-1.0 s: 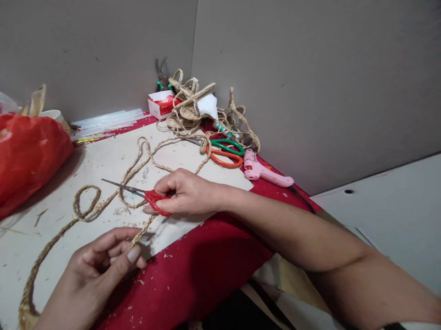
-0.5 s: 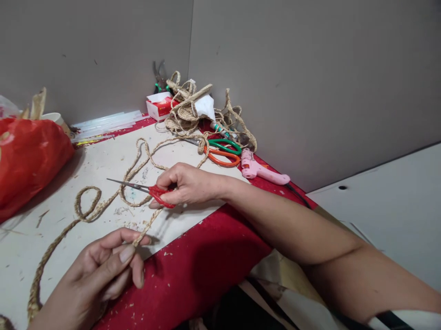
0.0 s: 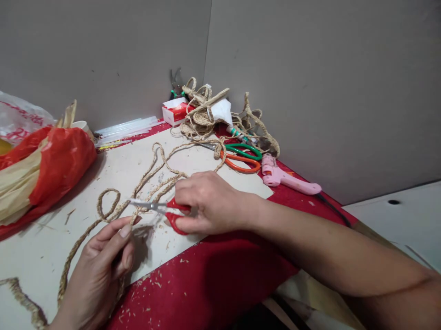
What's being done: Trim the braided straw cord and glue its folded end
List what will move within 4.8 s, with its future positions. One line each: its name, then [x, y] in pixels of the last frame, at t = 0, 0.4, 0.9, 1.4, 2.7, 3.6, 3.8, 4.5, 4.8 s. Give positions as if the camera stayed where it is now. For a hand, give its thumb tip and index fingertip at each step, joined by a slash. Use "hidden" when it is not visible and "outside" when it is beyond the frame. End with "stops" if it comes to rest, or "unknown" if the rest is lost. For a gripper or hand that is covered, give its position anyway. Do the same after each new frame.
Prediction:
small red-handled scissors: [162, 209] [161, 217] [161, 217] [159, 217] [159, 197] [158, 203] [158, 208] [160, 214] [160, 212]
long braided straw cord: [136, 214] [135, 210] [135, 209] [137, 210] [139, 214] [158, 237] [158, 242] [159, 235] [134, 216]
left hand: [133, 228]/[134, 222] [132, 224]/[132, 220] [133, 225]/[133, 219] [136, 225]/[139, 222] [138, 230]/[134, 220] [155, 254]/[156, 254] [152, 254]/[147, 287] [159, 256]/[160, 260] [136, 232]/[134, 226]
right hand: [173, 217]/[189, 213] [171, 228]/[182, 214] [171, 225]/[184, 215] [171, 224]/[182, 220] [166, 210]/[179, 216] [171, 213]/[190, 216] [168, 216]/[178, 210] [168, 219]/[173, 205] [169, 223]/[183, 213]

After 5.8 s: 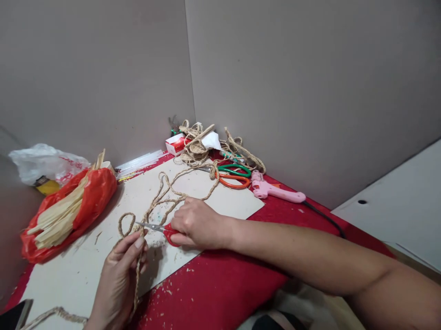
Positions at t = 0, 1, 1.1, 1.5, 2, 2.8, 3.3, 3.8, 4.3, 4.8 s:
small red-handled scissors: [162, 229] [161, 161] [152, 164] [173, 157] [168, 227] [171, 224] [172, 228] [174, 223] [176, 218] [174, 224]
long braided straw cord: [143, 225] [159, 231] [155, 233] [153, 207] [150, 213] [157, 209] [157, 212] stops
left hand: [144, 237]/[142, 235] [160, 251]/[156, 253] [156, 249]/[156, 247] [146, 229]/[150, 224] [147, 227]/[148, 226] [157, 226]/[149, 229] [156, 228]/[149, 232] [156, 226]/[153, 225] [158, 227]/[152, 223] [159, 224]/[156, 223]
right hand: [171, 237]/[181, 232] [141, 167]/[154, 191] [130, 164]/[148, 187] [161, 153]/[171, 173] [177, 239]/[185, 226] [182, 231]/[187, 223] [182, 232]/[188, 228] [183, 230]/[187, 218] [184, 222]/[190, 220] [183, 230]/[188, 219]

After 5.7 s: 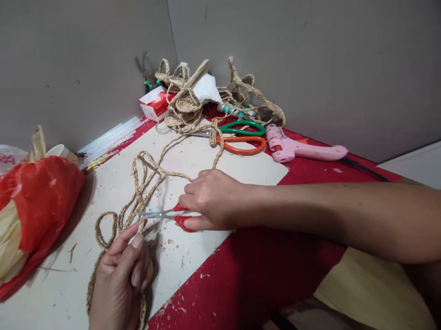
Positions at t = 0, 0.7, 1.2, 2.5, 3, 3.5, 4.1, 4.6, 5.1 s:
small red-handled scissors: [169, 214] [169, 213] [172, 208] [170, 225] [170, 224] [170, 220] [170, 222] [172, 227] [170, 228]
long braided straw cord: [142, 213] [143, 213] [133, 212] [140, 221] [141, 218] [140, 219] stops
left hand: [145, 235]/[139, 227] [145, 234]/[140, 226] [141, 238]/[131, 230] [152, 244]/[156, 251] [152, 240]/[146, 229] [147, 242]/[143, 229] [147, 243]/[145, 235] [142, 245]/[144, 226] [143, 244]/[142, 224]
right hand: [182, 221]/[190, 209] [184, 219]/[192, 209] [185, 213]/[194, 209] [185, 232]/[193, 218] [184, 234]/[187, 214] [184, 229]/[191, 213] [185, 229]/[194, 217] [187, 235]/[191, 216] [185, 233]/[194, 220]

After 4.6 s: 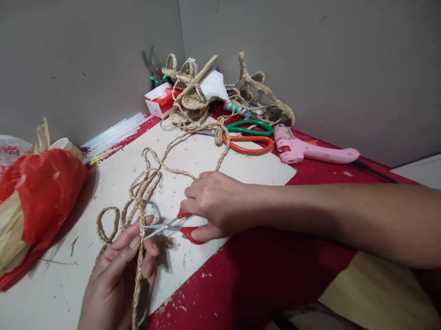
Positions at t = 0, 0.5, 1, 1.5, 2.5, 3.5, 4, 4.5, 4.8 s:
small red-handled scissors: [174, 225] [172, 225] [174, 226] [174, 228] [173, 212] [170, 149] [127, 57] [118, 72] [189, 143]
long braided straw cord: [143, 216] [141, 217] [139, 217] [144, 216] [148, 216] [151, 219] [146, 242] [141, 214] [146, 228]
left hand: [144, 241]/[146, 222] [145, 239]/[145, 220] [142, 238]/[140, 219] [150, 241]/[146, 222] [151, 243]/[148, 220] [181, 291]/[182, 270] [173, 287]/[166, 249] [152, 273]/[153, 237] [157, 274]/[160, 246]
right hand: [190, 233]/[194, 214] [188, 231]/[197, 218] [189, 233]/[196, 218] [188, 232]/[197, 222] [186, 221]/[193, 211] unknown

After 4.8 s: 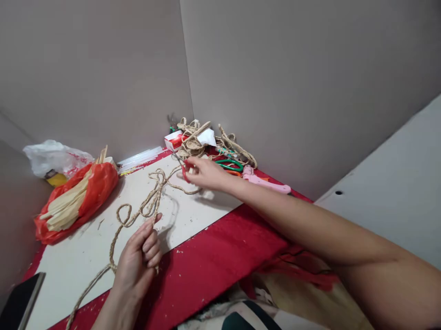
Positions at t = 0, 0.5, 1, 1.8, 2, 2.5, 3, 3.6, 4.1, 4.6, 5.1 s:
small red-handled scissors: [183, 167] [175, 225] [171, 222] [173, 223] [173, 223] [173, 223] [174, 215] [173, 220] [170, 197] [158, 180] [172, 150]
long braided straw cord: [154, 204] [154, 209] [158, 209] [157, 212] [156, 213] [156, 213] [156, 211] [156, 211] [159, 205] [143, 215] [144, 204]
left hand: [155, 224]/[159, 218] [152, 228]/[151, 228] [158, 227]/[153, 236] [159, 229]/[154, 231] [160, 229]/[155, 230] [159, 228]/[153, 228] [156, 229]/[156, 224] [158, 228]/[155, 229] [161, 227]/[161, 226] [161, 237]/[165, 233] [152, 219]/[159, 222]
right hand: [178, 179]/[187, 174] [183, 232]/[185, 217] [179, 230]/[183, 215] [181, 230]/[186, 215] [182, 231]/[187, 217] [182, 228]/[188, 217] [181, 221]/[186, 214] [182, 223]/[186, 213] [158, 191]/[160, 207] [150, 166]/[156, 185] [154, 138]/[159, 166]

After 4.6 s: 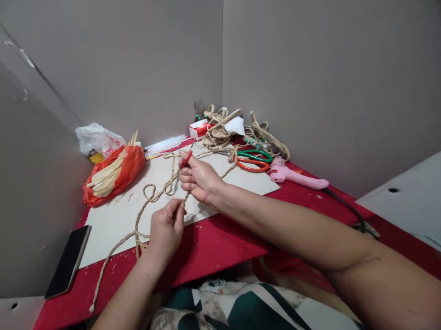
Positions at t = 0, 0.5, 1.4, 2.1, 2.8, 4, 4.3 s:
small red-handled scissors: [187, 158] [205, 127] [204, 163] [198, 197] [200, 192] [199, 194] [198, 196]
long braided straw cord: [172, 187] [175, 176] [176, 177] [185, 186] stops
left hand: [186, 207]/[189, 205] [180, 190]/[185, 195] [177, 188]/[176, 188] [184, 193]/[182, 191] [186, 193]/[180, 191] [184, 189]/[181, 189] [184, 194]/[181, 190]
right hand: [181, 144]/[185, 162] [189, 116]/[191, 143] [196, 167]/[208, 172] [208, 201]/[215, 197] [208, 195]/[216, 196] [205, 198]/[214, 196] [205, 202]/[212, 197]

